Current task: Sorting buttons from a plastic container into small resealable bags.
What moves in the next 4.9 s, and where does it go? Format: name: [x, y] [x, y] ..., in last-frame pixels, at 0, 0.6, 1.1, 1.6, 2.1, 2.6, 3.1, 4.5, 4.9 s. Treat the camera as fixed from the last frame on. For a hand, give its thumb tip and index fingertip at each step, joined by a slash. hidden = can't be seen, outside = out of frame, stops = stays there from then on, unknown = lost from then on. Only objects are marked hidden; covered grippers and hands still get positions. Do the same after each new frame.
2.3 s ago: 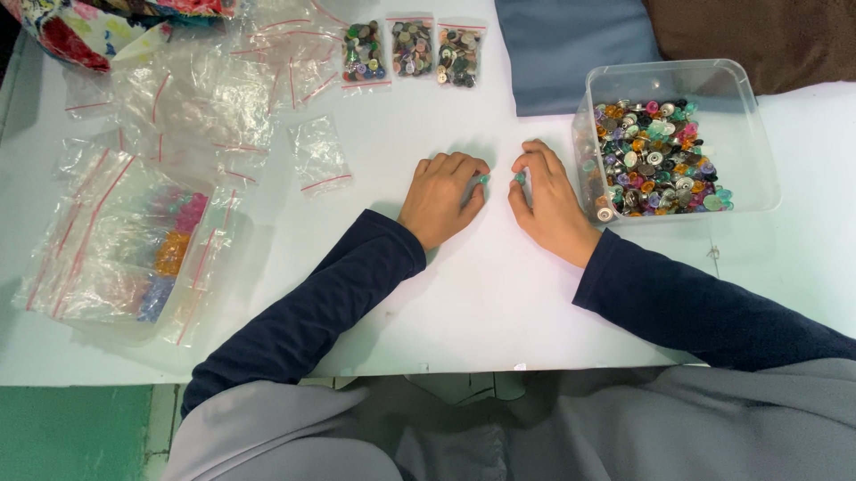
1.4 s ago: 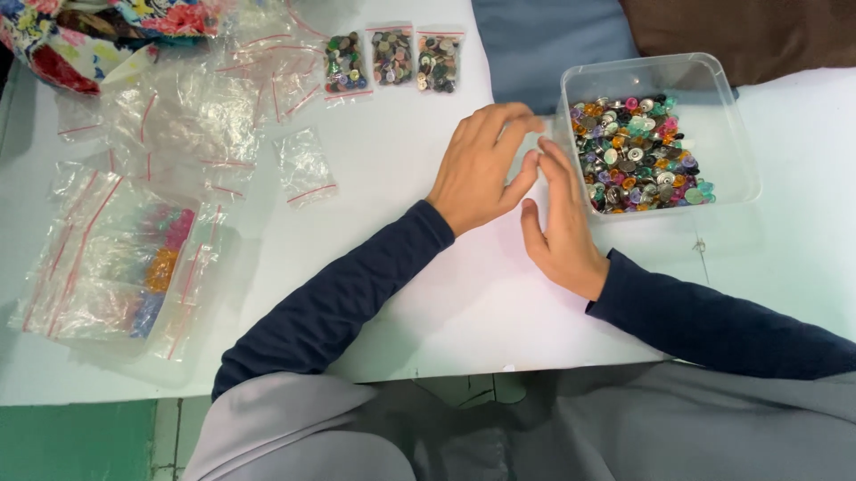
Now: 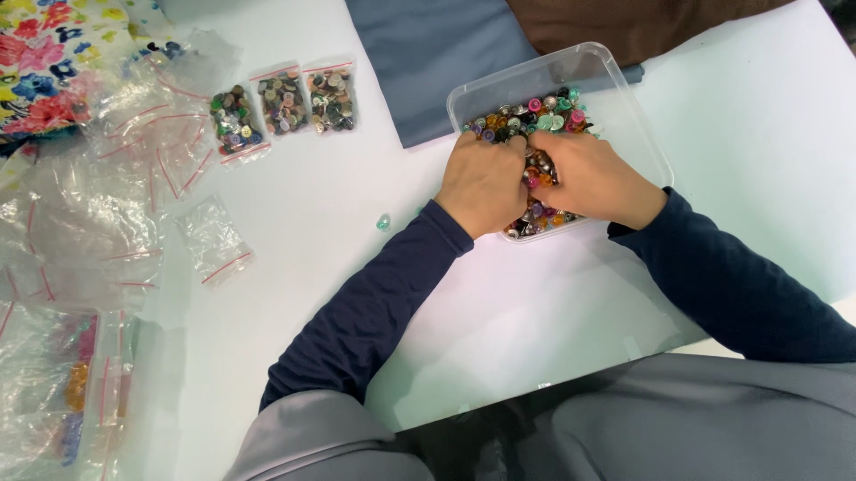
teal button: hidden hidden hidden hidden hidden hidden hidden [523, 144] [427, 171]
teal button: hidden hidden hidden hidden hidden hidden hidden [537, 150] [455, 182]
handful of mixed buttons: [539, 167] [535, 145] [543, 143] [542, 145] [545, 172] [545, 174] [544, 156] hidden hidden
left hand: [515, 181]/[513, 164] [525, 165]/[531, 123] [528, 172]/[538, 117] [532, 159]/[537, 117] [555, 207]/[518, 175] [513, 206]/[518, 177] [519, 140]/[524, 119] [525, 158]/[532, 136] [425, 179]/[429, 168]
right hand: [536, 188]/[532, 155] [537, 167]/[512, 140] [556, 136]/[522, 110] [544, 141]/[524, 113] [560, 174]/[539, 143] [544, 190]/[538, 167] [560, 152]/[530, 134] [545, 164]/[538, 146] [458, 188]/[445, 178]

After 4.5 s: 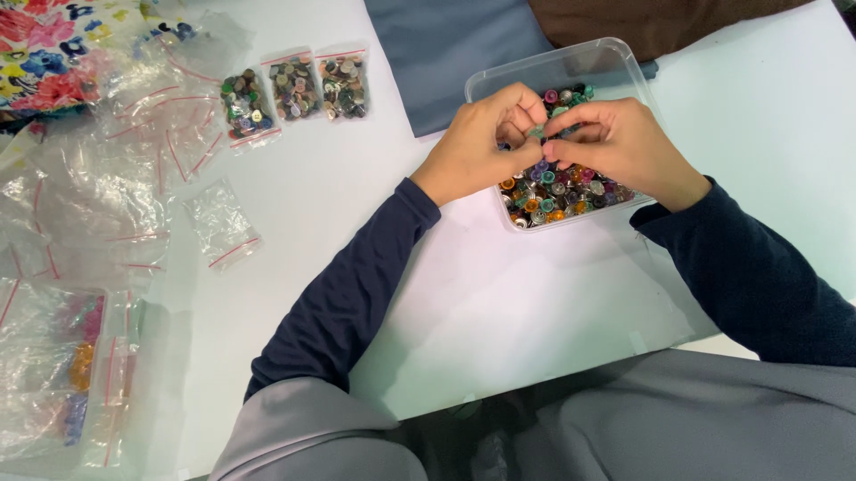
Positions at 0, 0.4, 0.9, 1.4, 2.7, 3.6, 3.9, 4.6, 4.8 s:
teal button: [535, 132] [437, 157] [331, 219] hidden hidden hidden hidden [319, 223] [319, 223]
teal button: [547, 140] [468, 166] [362, 216] [352, 214] stops
left hand: [536, 146]/[544, 124] [436, 164]/[440, 154] [330, 228]/[326, 218] [325, 233]/[324, 220] [351, 228]/[349, 214] [326, 228]/[326, 213] [326, 227]/[328, 211] [505, 179]/[501, 128] [533, 188]/[534, 137]
right hand: [555, 153]/[549, 135] [470, 173]/[458, 162] [361, 225]/[351, 211] [349, 227]/[340, 209] [435, 202]/[418, 180] [397, 208]/[396, 198] [394, 212]/[389, 190] [530, 213]/[503, 129] [526, 229]/[505, 127]

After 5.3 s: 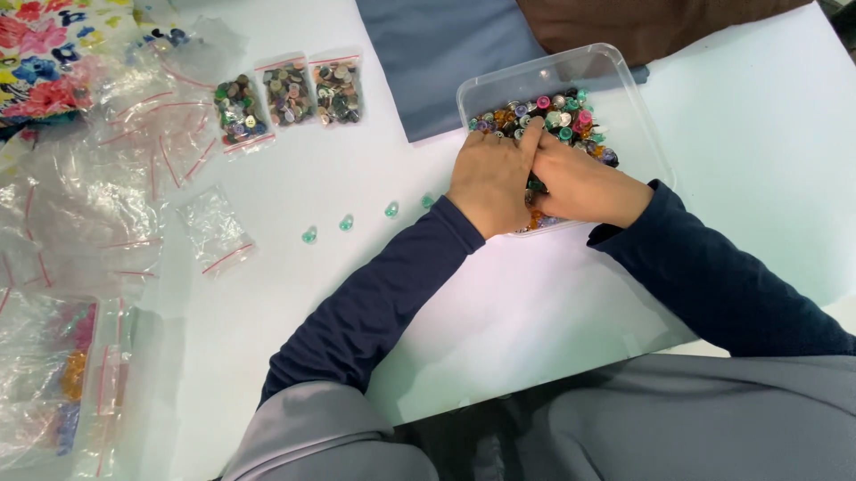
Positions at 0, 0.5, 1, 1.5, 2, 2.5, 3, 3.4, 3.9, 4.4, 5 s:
teal button: hidden hidden hidden [535, 133] [512, 131] [484, 129] [387, 230] [386, 232] [393, 223] [399, 217] [402, 223]
teal button: hidden hidden hidden hidden [570, 126] [532, 148] [413, 252] [423, 219] [432, 208] stops
handful of mixed buttons: hidden [549, 128] [550, 145] [557, 157] hidden hidden hidden hidden hidden hidden hidden
left hand: [521, 210]/[531, 130] [518, 144]/[525, 102] [531, 154]/[535, 127] [535, 148]/[535, 128] [537, 132]/[542, 112] [480, 134]/[491, 118] [391, 239]/[389, 226] [392, 236]/[395, 226] [395, 230]/[395, 197] [399, 223]/[399, 193] [402, 236]/[397, 187]
right hand: [533, 205]/[515, 166] [544, 151]/[534, 119] [554, 145]/[529, 116] [547, 135]/[529, 124] [540, 145]/[536, 127] [526, 156]/[515, 145] [416, 258]/[401, 251] [416, 222]/[430, 210] [430, 214]/[420, 188] [438, 212]/[416, 186] [438, 219]/[420, 185]

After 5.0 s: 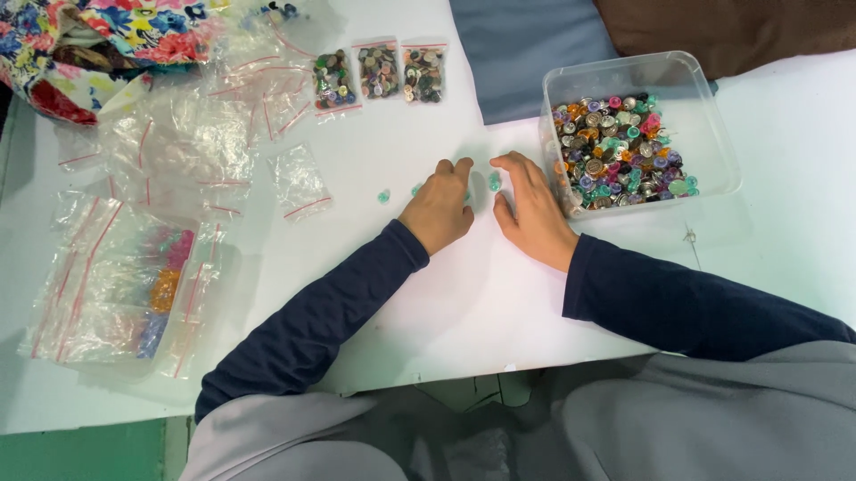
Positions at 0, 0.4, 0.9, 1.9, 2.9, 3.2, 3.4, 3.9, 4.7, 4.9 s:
teal button: hidden hidden hidden hidden hidden hidden hidden hidden [586, 121] [514, 116]
teal button: hidden hidden hidden hidden hidden hidden hidden hidden [627, 120] [582, 132]
handful of mixed buttons: hidden hidden [613, 172] [619, 142] [623, 151] [631, 147] [633, 146] [633, 144] hidden hidden
left hand: [463, 209]/[465, 164] [518, 166]/[532, 109] [607, 203]/[612, 150] [597, 152]/[608, 118] [607, 158]/[603, 156] [618, 163]/[611, 156] [612, 160]/[610, 154] [612, 153]/[610, 149] [592, 132]/[587, 117] [524, 127]/[514, 109]
right hand: [502, 195]/[492, 161] [545, 215]/[541, 157] [597, 210]/[605, 149] [634, 138]/[613, 124] [626, 153]/[602, 131] [625, 144]/[604, 114] [628, 142]/[611, 109] [631, 132]/[612, 115] [625, 134]/[619, 117] [578, 144]/[583, 123]

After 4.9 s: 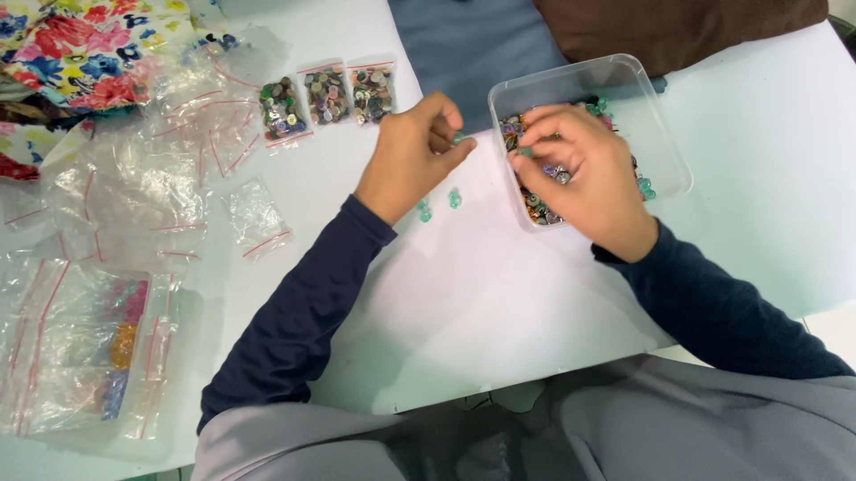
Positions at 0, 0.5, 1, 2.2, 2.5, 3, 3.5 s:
teal button: [457, 136] [340, 228] [337, 244] [333, 247] [338, 247] stops
teal button: [523, 151] [396, 232] hidden hidden hidden hidden hidden
left hand: [469, 146]/[456, 130] [350, 229]/[340, 221] [349, 251]/[330, 233] [346, 240]/[333, 232] [354, 239]/[336, 229] [346, 253]/[337, 228] [351, 252]/[335, 222]
right hand: [521, 163]/[523, 142] [391, 234]/[398, 224] [369, 247]/[353, 216] [377, 242]/[369, 226] [380, 246]/[368, 225] [385, 245]/[373, 226] [397, 238]/[382, 215]

